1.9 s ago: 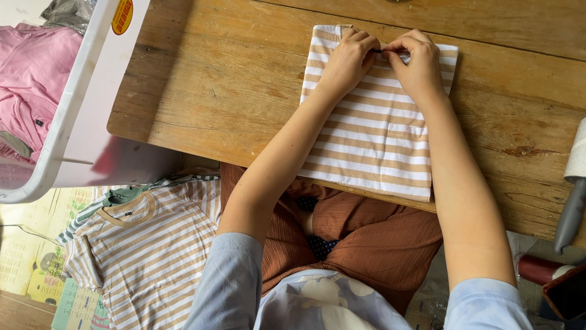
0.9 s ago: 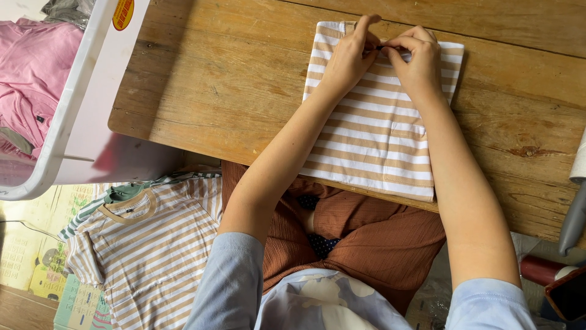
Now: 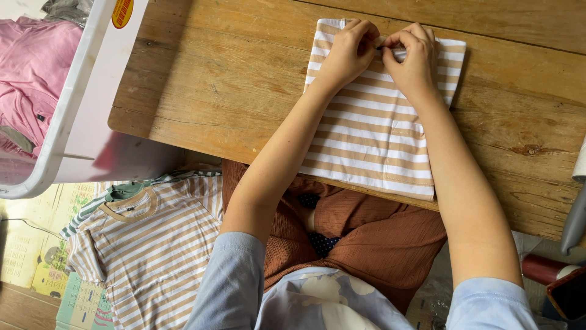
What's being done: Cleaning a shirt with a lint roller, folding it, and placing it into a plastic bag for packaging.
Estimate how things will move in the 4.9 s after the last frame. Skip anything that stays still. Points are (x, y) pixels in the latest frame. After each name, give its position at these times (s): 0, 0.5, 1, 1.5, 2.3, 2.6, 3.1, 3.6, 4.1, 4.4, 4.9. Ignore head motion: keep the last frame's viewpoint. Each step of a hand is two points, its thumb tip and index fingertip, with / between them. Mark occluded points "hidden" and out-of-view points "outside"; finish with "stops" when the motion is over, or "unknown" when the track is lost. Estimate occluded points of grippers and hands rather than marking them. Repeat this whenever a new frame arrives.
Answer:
thin metal ball chain: hidden hidden hidden (401, 52) hidden hidden hidden hidden hidden (417, 85) hidden

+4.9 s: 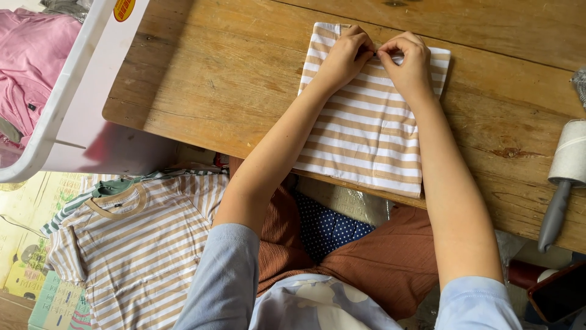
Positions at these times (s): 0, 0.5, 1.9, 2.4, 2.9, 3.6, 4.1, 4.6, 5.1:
left hand: (368, 55)/(370, 50) (369, 53)/(369, 47) (368, 46)/(369, 43) (365, 49)/(367, 43) (365, 43)/(363, 41) (362, 35)/(367, 37) (372, 47)/(372, 37) (370, 48)/(369, 43) (364, 51)/(361, 41)
right hand: (382, 53)/(382, 54) (380, 56)/(381, 53) (384, 54)/(384, 53) (382, 52)/(381, 48) (381, 56)/(381, 48) outside outside unknown

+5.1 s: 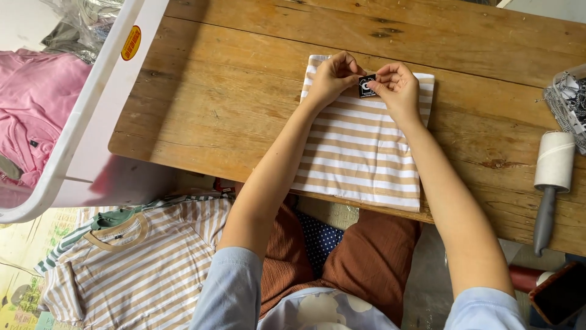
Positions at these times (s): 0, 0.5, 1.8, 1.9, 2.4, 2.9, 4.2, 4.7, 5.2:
left hand: (357, 80)/(354, 71) (361, 80)/(348, 76) (356, 80)/(360, 77) (356, 82)/(359, 77) (359, 81)/(361, 77) (355, 86)/(368, 71) (365, 88)/(368, 82) stops
right hand: (369, 86)/(379, 73) (366, 83)/(369, 80) (393, 97)/(385, 94) (388, 99)/(383, 96) (386, 98)/(383, 95) (379, 87)/(379, 85) (373, 84)/(377, 76) (372, 93)/(369, 84) (370, 87)/(369, 82)

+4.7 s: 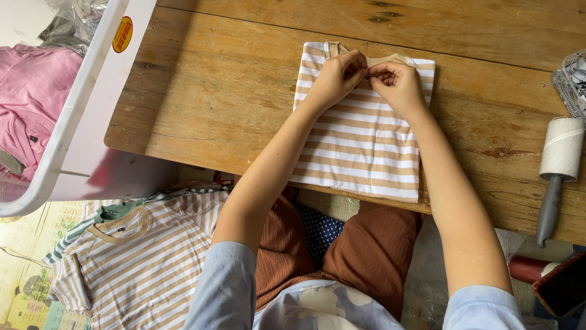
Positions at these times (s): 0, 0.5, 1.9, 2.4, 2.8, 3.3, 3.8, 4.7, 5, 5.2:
left hand: (363, 75)/(364, 69) (364, 73)/(363, 68) (365, 72)/(367, 53) (366, 76)/(366, 71) stops

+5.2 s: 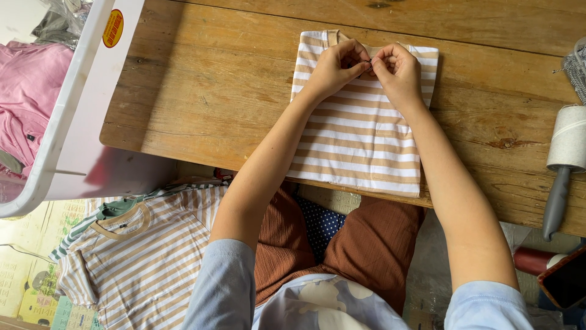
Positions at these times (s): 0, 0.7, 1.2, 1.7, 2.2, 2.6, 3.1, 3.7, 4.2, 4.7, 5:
black hang tag with G logo: hidden (360, 70) hidden hidden hidden (358, 69) (363, 64) (363, 58) stops
thin metal ball chain: hidden hidden hidden hidden hidden hidden (367, 58) hidden hidden (407, 67) (407, 67)
clear plastic bag: hidden hidden hidden hidden hidden hidden hidden hidden (477, 250) (479, 260) (489, 278)
left hand: (367, 68)/(366, 62) (363, 60)/(362, 57) (364, 64)/(364, 57) (364, 66)/(364, 59) (363, 63)/(365, 60) (363, 61)/(364, 58) (357, 57)/(359, 55) (357, 52)/(368, 25) (412, 49)/(436, 32) (446, 178)/(464, 179) (420, 296)/(419, 274)
right hand: (374, 63)/(374, 59) (367, 65)/(367, 55) (373, 64)/(371, 61) (372, 68)/(370, 65) (370, 64)/(373, 60) (373, 60)/(371, 53) (377, 58)/(376, 55) outside (441, 252)/(463, 240) (485, 274)/(488, 267) (524, 314)/(517, 305)

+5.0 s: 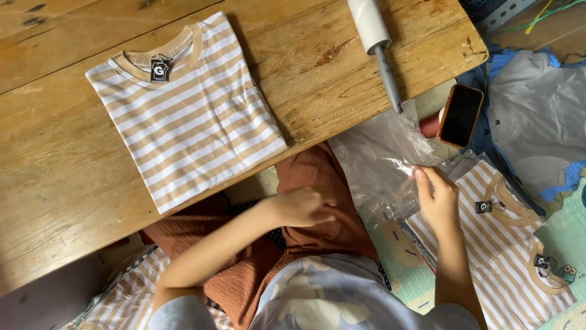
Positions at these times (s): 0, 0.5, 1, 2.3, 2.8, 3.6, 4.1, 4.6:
folded beige and white striped T-shirt: (188, 110) (188, 110) (188, 110) (188, 110) (188, 110) (246, 98) (246, 93) (256, 80)
black hang tag with G logo: (159, 70) (159, 70) (159, 70) (159, 70) (159, 70) (159, 70) (295, 84) hidden
clear plastic bag: (385, 165) (343, 200) (216, 164) (109, 139) (112, 150) (50, 136) (77, 176) (71, 193)
left hand: (330, 217)/(329, 201) (316, 207)/(347, 173) (166, 201)/(186, 160) (194, 107)/(159, 71) (36, 97)/(34, 99) (123, 110)/(117, 89) (160, 145)/(161, 143) (148, 153)/(158, 164)
right hand: (416, 172)/(410, 169) (391, 261)/(378, 222) (300, 79)/(298, 34) (208, 100)/(210, 79) (167, 51)/(138, 40) (270, 175)/(244, 136) (271, 121)/(258, 120) (248, 82)/(245, 64)

